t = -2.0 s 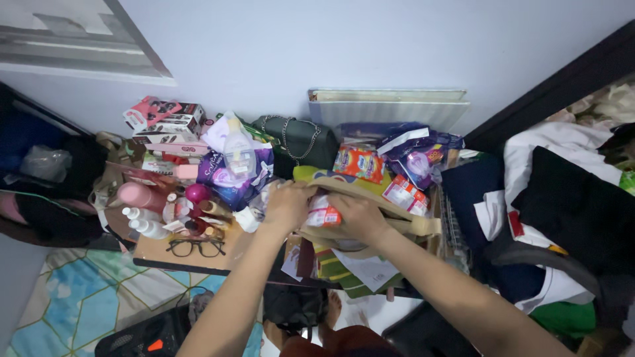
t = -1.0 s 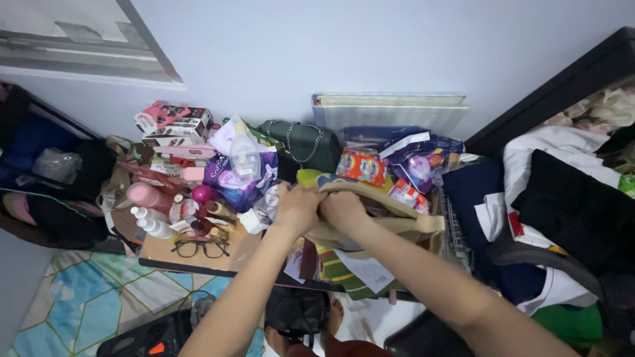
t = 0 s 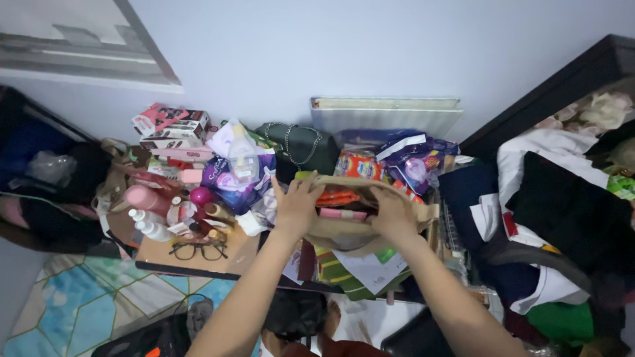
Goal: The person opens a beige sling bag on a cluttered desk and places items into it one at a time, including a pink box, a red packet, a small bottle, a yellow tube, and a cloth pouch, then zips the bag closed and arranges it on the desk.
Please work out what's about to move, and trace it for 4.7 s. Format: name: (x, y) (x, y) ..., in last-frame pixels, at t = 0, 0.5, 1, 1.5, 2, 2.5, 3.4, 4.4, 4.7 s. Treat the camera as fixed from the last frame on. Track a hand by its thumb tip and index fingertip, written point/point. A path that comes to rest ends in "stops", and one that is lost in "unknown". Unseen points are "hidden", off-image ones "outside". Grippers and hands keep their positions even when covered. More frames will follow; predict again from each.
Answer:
dark red bottle: (196, 227) (196, 227) (196, 227) (196, 227) (196, 227) (200, 233) (217, 242) (383, 203) (379, 197)
left hand: (313, 209)/(321, 188) (270, 190)/(276, 175) (162, 260)/(167, 257) (198, 266)/(189, 247) (163, 240)/(143, 234) (194, 252)/(190, 247) (202, 233)/(223, 237) (342, 256)/(359, 241) (359, 248)/(357, 217)
right hand: (370, 219)/(373, 187) (331, 183)/(330, 165) (233, 245)/(232, 232) (205, 267)/(210, 252) (196, 258)/(199, 248) (195, 240)/(206, 228) (193, 253)/(203, 228) (373, 211)/(380, 193) (372, 206)/(377, 188)

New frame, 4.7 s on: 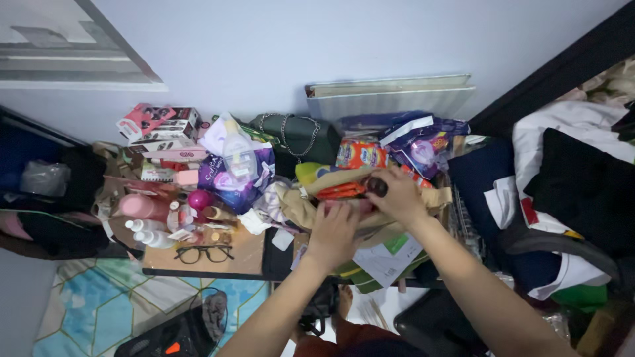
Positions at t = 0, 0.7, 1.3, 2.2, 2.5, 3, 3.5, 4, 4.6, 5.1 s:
yellow and white tube: (218, 226) (218, 226) (218, 226) (218, 226) (214, 222) (226, 232) (364, 219) (373, 193) (349, 194) (345, 194)
left hand: (358, 240)/(354, 209) (353, 236)/(348, 224) (351, 227)/(350, 211) (209, 269)/(196, 251) (205, 269)/(185, 245) (218, 245)/(207, 222) (351, 228)/(352, 218) (355, 244)/(354, 220) (356, 240)/(351, 223) (297, 230)/(297, 215)
right hand: (370, 195)/(374, 176) (369, 207)/(368, 189) (388, 191)/(386, 187) (219, 231)/(218, 220) (213, 229)/(218, 220) (234, 234)/(235, 226) (367, 243)/(379, 221) (387, 201)/(383, 187) (360, 203)/(362, 194) (343, 192)/(348, 188)

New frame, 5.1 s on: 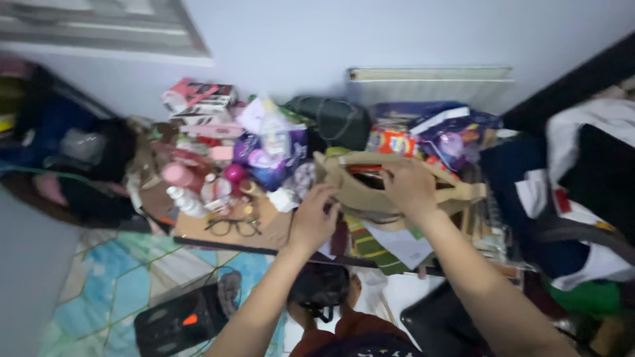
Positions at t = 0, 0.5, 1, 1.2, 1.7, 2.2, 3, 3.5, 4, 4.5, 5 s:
pink and white tube: (218, 206) (218, 206) (218, 202) (213, 203) (291, 198) (402, 202) (366, 194) hidden hidden hidden hidden
small gold-capped bottle: (250, 211) (250, 211) (250, 211) (250, 211) (250, 211) (250, 211) (250, 211) (250, 211) (250, 211) (248, 208) (326, 183)
left hand: (337, 206)/(337, 191) (210, 232)/(185, 213) (203, 239)/(184, 220) (199, 234)/(179, 215) (284, 200)/(283, 187) (394, 205)/(390, 204) (375, 219)/(378, 198) (292, 212)/(288, 196) (221, 230)/(215, 212) (228, 224)/(223, 205) (281, 185)/(278, 165)
right hand: (381, 174)/(385, 171) (235, 217)/(228, 205) (216, 208)/(215, 199) (209, 201)/(207, 193) (281, 178)/(284, 174) (408, 224)/(416, 211) (393, 186)/(394, 183) (352, 168)/(350, 157) (253, 218)/(254, 204) (243, 212)/(247, 202) (329, 192)/(337, 183)

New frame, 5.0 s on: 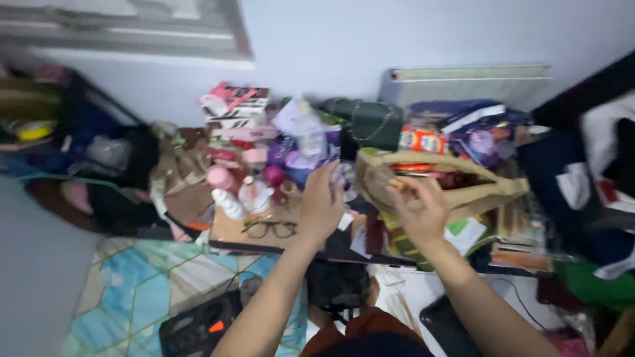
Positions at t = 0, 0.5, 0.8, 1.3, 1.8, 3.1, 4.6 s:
beige sling bag: (439, 186) (447, 187) (440, 194) (447, 199) (448, 198) (431, 185) (431, 185)
small gold-capped bottle: (388, 180) (501, 203) (507, 189) (482, 196) hidden hidden hidden
beige tube with brown cap: (290, 189) (290, 189) (290, 189) (290, 189) (290, 189) (290, 189) (434, 182)
left hand: (338, 184)/(335, 164) (457, 173)/(465, 151) (451, 164)/(448, 163) (459, 166)/(456, 161) (467, 169)/(460, 170) (276, 228)/(274, 216) (429, 210)/(420, 202)
right hand: (392, 190)/(402, 181) (489, 201)/(501, 196) (496, 190)/(507, 181) (476, 198)/(484, 188) (461, 184)/(463, 178) (315, 226)/(310, 217) (435, 203)/(432, 184)

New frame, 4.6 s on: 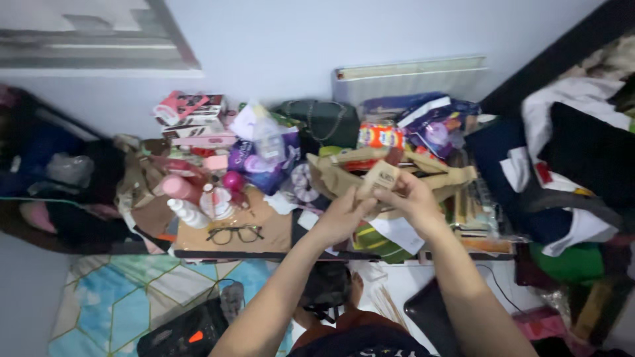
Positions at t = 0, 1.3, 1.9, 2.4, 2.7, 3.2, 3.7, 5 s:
beige sling bag: (389, 178) (382, 189) (384, 194) (376, 192) (376, 185) (376, 185) (376, 185) (388, 193)
beige tube with brown cap: (382, 175) (375, 192) hidden hidden hidden hidden hidden hidden
small tan cosmetic container: hidden hidden hidden hidden hidden (233, 205) (240, 204) (390, 193)
left hand: (374, 202)/(368, 194) (368, 213)/(373, 208) (367, 206)/(371, 203) (339, 204)/(344, 191) (275, 213)/(277, 200) (222, 237)/(210, 214) (222, 239)/(214, 220) (378, 222)/(386, 208)
right hand: (378, 194)/(376, 176) (392, 196)/(384, 182) (384, 187)/(376, 183) (370, 177)/(368, 174) (311, 178)/(311, 169) (229, 211)/(226, 189) (237, 207)/(241, 198) (404, 188)/(404, 173)

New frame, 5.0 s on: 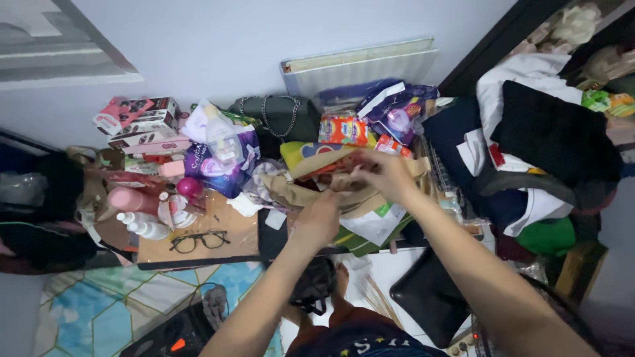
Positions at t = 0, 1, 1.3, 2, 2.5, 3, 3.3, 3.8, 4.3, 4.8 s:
beige sling bag: (345, 180) (329, 177) (329, 177) (329, 177) (329, 177) (328, 183) (343, 187) (339, 186) (334, 174) (334, 174)
slim pink tube with white cap: hidden hidden hidden (177, 199) (224, 171) (379, 160) (339, 179) hidden hidden hidden
left hand: (335, 212)/(343, 197) (252, 202)/(248, 185) (194, 233)/(181, 215) (168, 241)/(147, 225) (233, 196)/(234, 192) (335, 200)/(338, 178) (328, 213)/(322, 192) (312, 213)/(311, 193) (209, 207)/(198, 190) (175, 232)/(159, 213)
right hand: (357, 175)/(356, 159) (301, 173)/(300, 164) (232, 205)/(233, 197) (179, 200)/(181, 194) (223, 181)/(218, 169) (367, 170)/(368, 159) (351, 181)/(345, 174) (343, 179)/(341, 180) (253, 184)/(249, 182) (197, 216)/(186, 195)

